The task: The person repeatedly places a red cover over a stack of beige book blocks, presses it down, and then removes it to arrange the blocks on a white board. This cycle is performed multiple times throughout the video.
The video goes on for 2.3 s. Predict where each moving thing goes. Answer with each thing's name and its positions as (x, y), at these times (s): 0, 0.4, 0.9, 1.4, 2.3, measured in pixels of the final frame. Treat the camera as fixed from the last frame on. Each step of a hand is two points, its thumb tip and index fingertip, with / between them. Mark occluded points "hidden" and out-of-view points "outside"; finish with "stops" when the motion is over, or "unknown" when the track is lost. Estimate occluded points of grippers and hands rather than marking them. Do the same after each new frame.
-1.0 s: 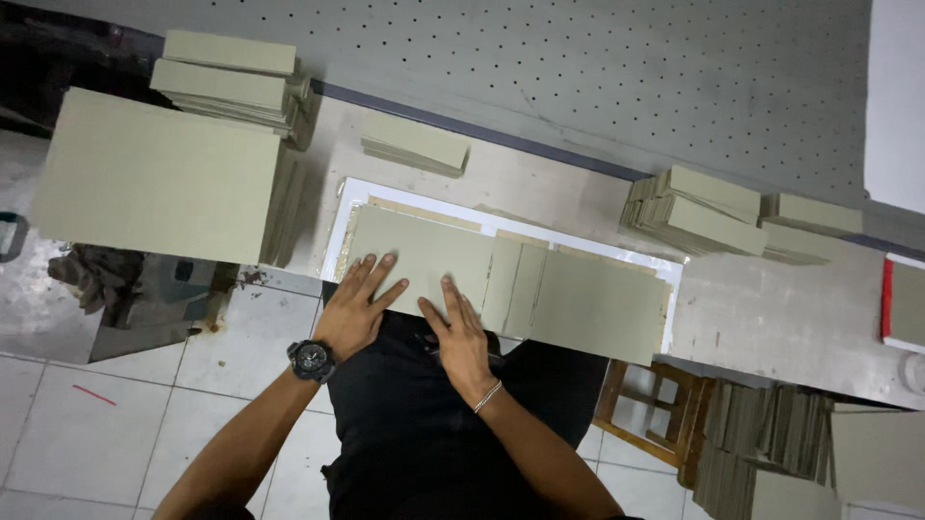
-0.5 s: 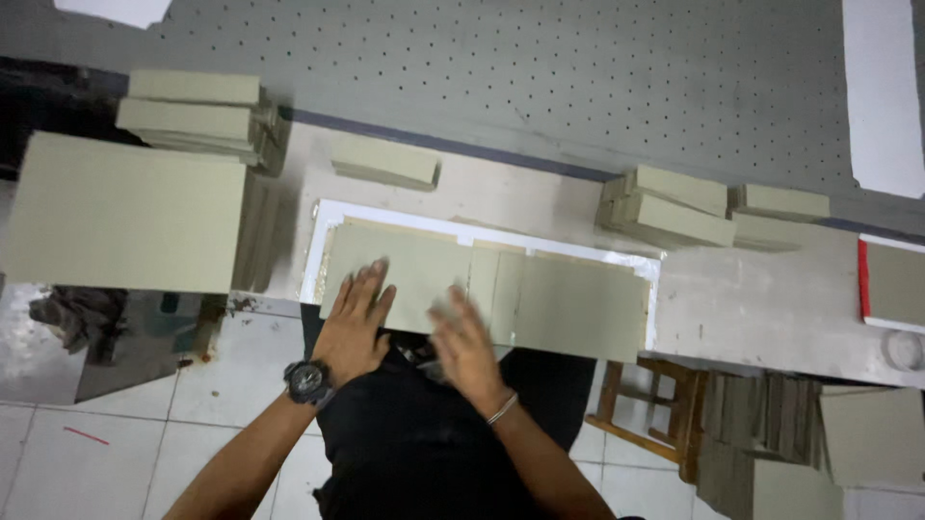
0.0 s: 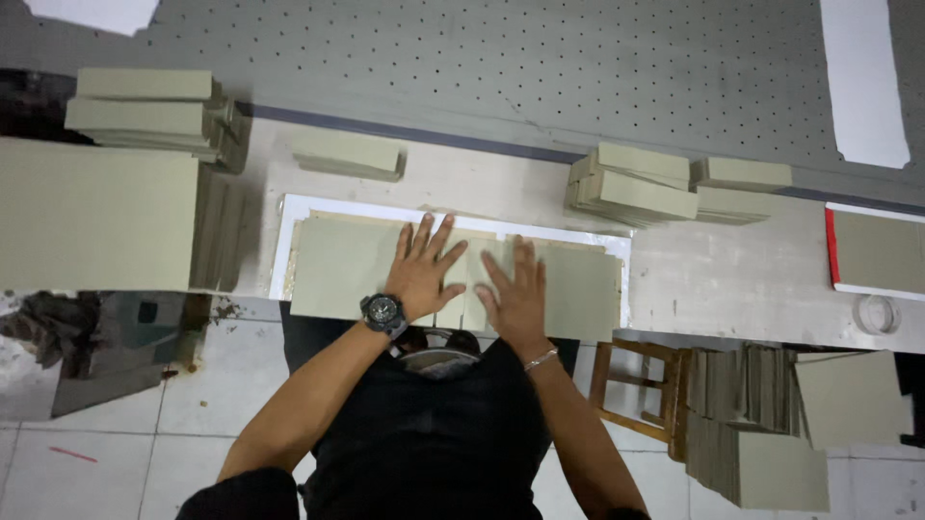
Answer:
left hand: (465, 288)/(466, 242) (466, 287)/(464, 240) (455, 270)/(453, 227) (407, 258)/(400, 233) (388, 250)/(393, 234)
right hand: (477, 284)/(484, 251) (471, 277)/(481, 246) (518, 275)/(533, 244) (517, 278)/(535, 251) (340, 86)/(335, 26)

